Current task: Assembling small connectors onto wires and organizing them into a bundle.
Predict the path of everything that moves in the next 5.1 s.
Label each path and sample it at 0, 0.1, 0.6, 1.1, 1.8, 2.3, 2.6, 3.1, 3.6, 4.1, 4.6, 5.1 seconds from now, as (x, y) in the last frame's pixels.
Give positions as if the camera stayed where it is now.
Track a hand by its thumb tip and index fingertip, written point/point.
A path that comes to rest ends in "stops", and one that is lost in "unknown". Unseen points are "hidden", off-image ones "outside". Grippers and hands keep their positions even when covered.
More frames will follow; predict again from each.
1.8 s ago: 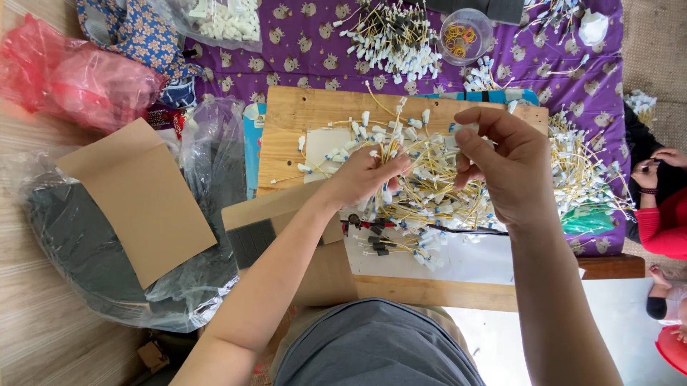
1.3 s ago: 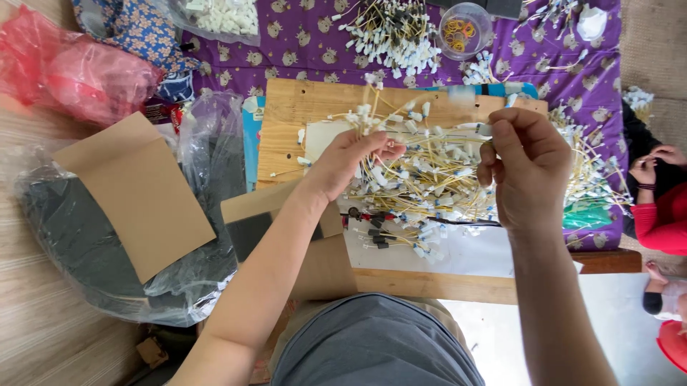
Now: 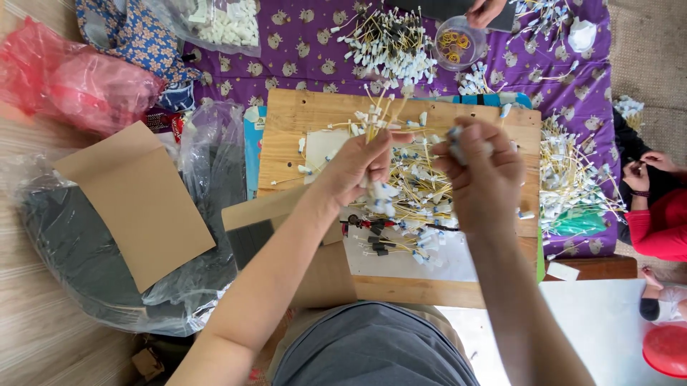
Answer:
bundle of yellow wires with white connectors: (376, 145) (379, 147) (384, 162) (384, 165) (386, 176) (376, 178) (423, 212) (440, 247) (425, 281) (421, 282) (427, 263) (429, 275)
left hand: (392, 132)/(402, 144) (383, 120)/(407, 128) (337, 120)/(404, 119) (357, 152)/(394, 133) (380, 149)/(394, 161) (363, 148)/(383, 160) (445, 206)/(455, 221) (451, 253)/(450, 267) (420, 215)/(458, 173) (417, 230)/(451, 199) (433, 271)/(433, 303) (384, 267)/(382, 251)
right hand: (474, 131)/(463, 124) (439, 151)/(432, 144) (450, 172)/(439, 165) (450, 179)/(438, 176) (426, 211)/(428, 204) (453, 201)/(449, 205) (479, 165)/(481, 172) (435, 220)/(416, 241) (407, 268)/(393, 288) (396, 256)/(384, 270) (434, 246)/(406, 220) (414, 265)/(398, 282)

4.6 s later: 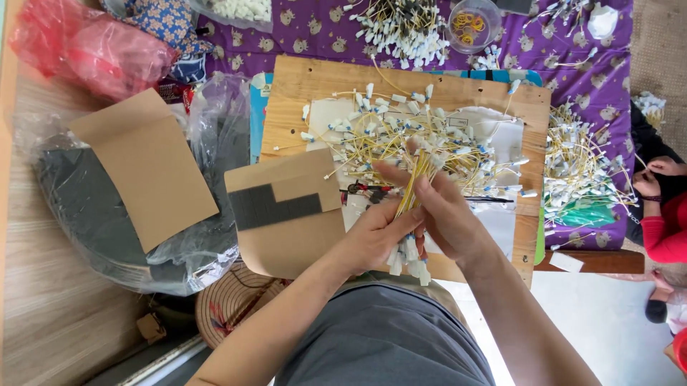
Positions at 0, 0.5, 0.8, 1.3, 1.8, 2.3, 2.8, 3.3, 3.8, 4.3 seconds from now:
bundle of yellow wires with white connectors: (414, 204) (418, 224) (382, 237) (412, 201) (405, 189) (408, 174) (405, 180) (407, 179) (411, 182) (410, 185)
small dark gray foam piece: hidden hidden hidden hidden hidden hidden hidden (312, 194) (376, 193) (383, 193)
left hand: (420, 210)/(419, 244) (374, 215)/(374, 203) (363, 228)/(358, 219) (357, 200)/(353, 190) (282, 188)/(282, 175) (268, 202)/(270, 183) (275, 207)/(267, 203) (322, 203)/(308, 198) (372, 201)/(368, 197) (373, 193)/(367, 194)
right hand: (422, 184)/(397, 166) (404, 214)/(387, 231) (363, 239)/(368, 255) (378, 203)/(385, 197) (373, 193)/(381, 184) (376, 188)/(383, 177) (376, 190)/(378, 178) (380, 189)/(379, 179) (384, 190)/(382, 181) (388, 194)/(384, 182)

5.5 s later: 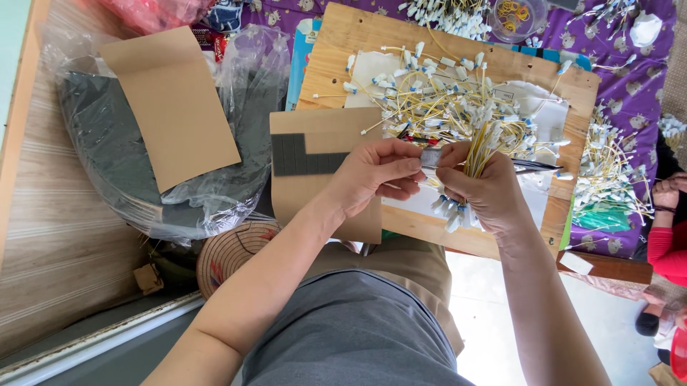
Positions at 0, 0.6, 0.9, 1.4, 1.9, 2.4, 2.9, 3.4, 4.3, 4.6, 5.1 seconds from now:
bundle of yellow wires with white connectors: (472, 172) (469, 176) (462, 177) (454, 191) (448, 206) (517, 194) (469, 172) (464, 147) (462, 140) stops
small dark gray foam piece: (430, 158) (419, 165) (416, 170) (419, 181) (415, 176) (412, 173) hidden hidden hidden hidden hidden
small dark gray foam piece: hidden hidden hidden hidden hidden hidden hidden hidden (360, 158) (374, 156) (403, 151)
yellow wire with white connectors: hidden (407, 165) (404, 171) (407, 182) (418, 192) (426, 176) hidden hidden hidden hidden hidden
yellow wire with white connectors: hidden hidden hidden hidden hidden hidden (436, 151) (423, 137) hidden hidden hidden
left hand: (417, 167)/(422, 154) (419, 173)/(418, 148) (398, 142)/(417, 137) (415, 192)/(435, 144) (416, 192)/(431, 182) (413, 179)/(416, 166) (430, 149)/(428, 141) (415, 125)/(414, 115) (344, 154)/(347, 136) (352, 173)/(353, 160) (398, 156)/(388, 153)
right hand: (433, 178)/(441, 168) (427, 183)/(434, 175) (425, 186)/(431, 179) (428, 182)/(427, 185) (428, 189)/(424, 197) (515, 172)/(509, 160) (441, 160)/(436, 162) (425, 149)/(431, 142) stops

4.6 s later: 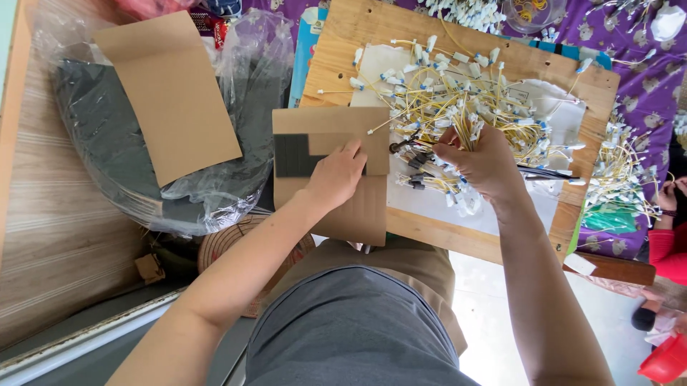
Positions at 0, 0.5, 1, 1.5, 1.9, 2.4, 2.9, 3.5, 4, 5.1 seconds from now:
bundle of yellow wires with white connectors: (468, 150) (470, 148) (471, 150) (469, 151) (471, 149) (489, 163) (490, 172) (490, 188) (479, 189) (464, 148)
small dark gray foam piece: (379, 161) (409, 159) (426, 152) (428, 152) (431, 154) (437, 159) (435, 159) (435, 166) hidden hidden
yellow wire with white connectors: hidden hidden hidden hidden hidden (440, 160) (426, 160) (425, 173) (421, 175) hidden
left hand: (355, 175)/(357, 162) (404, 165)/(393, 159) (420, 157)/(415, 155) (424, 157)/(416, 158) (427, 146)/(415, 157) (428, 138)/(446, 146) (408, 124)/(430, 118) (431, 179)/(433, 152) (427, 166)/(432, 157) (390, 136)/(390, 138)
right hand: (435, 154)/(440, 148) (436, 155)/(442, 146) (435, 156)/(442, 148) (435, 155)/(443, 148) (440, 154)/(445, 149) (446, 166)/(456, 160) (446, 171)/(454, 167) (486, 159)/(465, 161) (465, 164)/(448, 176) (431, 145)/(436, 142)

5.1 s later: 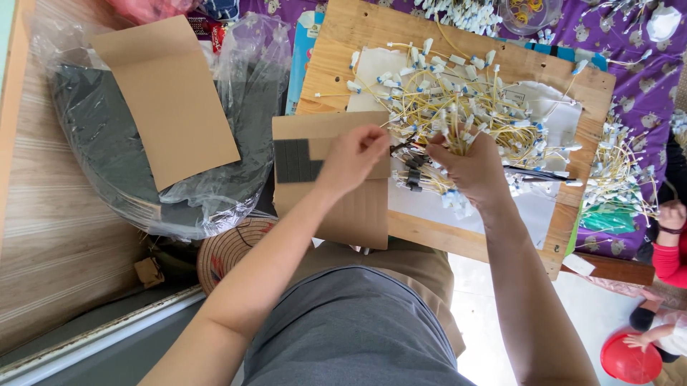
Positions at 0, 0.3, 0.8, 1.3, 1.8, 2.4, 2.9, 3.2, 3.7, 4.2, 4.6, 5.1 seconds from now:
bundle of yellow wires with white connectors: (462, 150) (465, 148) (463, 150) (464, 149) (462, 149) (462, 148) (471, 145) (481, 159) (481, 166) (477, 167) (548, 157) (475, 158)
small dark gray foam piece: (303, 149) (330, 151) (374, 153) (420, 156) (421, 153) (426, 151) (429, 147) (433, 146) (428, 154) (429, 165) hidden hidden
yellow wire with white connectors: hidden hidden hidden hidden hidden hidden hidden (435, 160) (418, 154) (420, 164) (419, 168) hidden
left hand: (388, 139)/(388, 141) (303, 162)/(307, 139) (313, 168)/(293, 157) (413, 166)/(404, 169) (422, 159)/(410, 165) (427, 150)/(414, 161) (417, 157)/(424, 181) (402, 116)/(435, 140) (418, 150)/(426, 135) (432, 180)/(438, 126) (419, 168)/(417, 159) (428, 143)/(426, 136)
right hand: (428, 148)/(434, 145) (430, 148)/(437, 145) (430, 155)/(433, 147) (430, 156)/(435, 147) (435, 154)/(436, 147) (432, 155)/(435, 147) (439, 148)/(444, 142) (441, 164)/(451, 158) (439, 163)/(447, 159) (436, 171)/(441, 172) (553, 127)/(528, 123) (439, 150)/(440, 164)

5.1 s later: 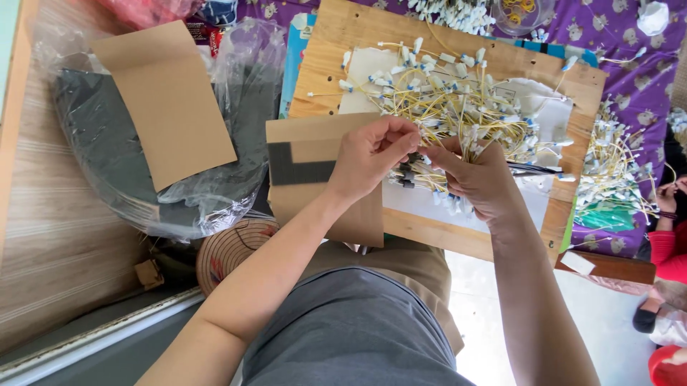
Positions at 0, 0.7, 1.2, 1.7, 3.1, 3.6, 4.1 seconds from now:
bundle of yellow wires with white connectors: (467, 155) (451, 141) (456, 139) (460, 139) (475, 143) (483, 152) (479, 154)
small dark gray foam piece: (284, 152) (284, 152) (322, 152) (362, 151) (425, 135) (429, 144) (433, 142)
yellow wire with white connectors: (425, 147) hidden hidden hidden (431, 133) (420, 149) (440, 141)
left hand: (419, 140)/(418, 134) (375, 140)/(377, 135) (291, 168)/(284, 154) (364, 165)/(353, 152) (396, 128)/(429, 145) (427, 172)/(430, 137) (423, 145)/(427, 143)
right hand: (431, 148)/(432, 162) (413, 139)/(424, 138) (416, 144)/(426, 139) (425, 150)/(431, 142) (437, 148)/(448, 144) (438, 158)/(445, 154) (430, 159)/(442, 158)

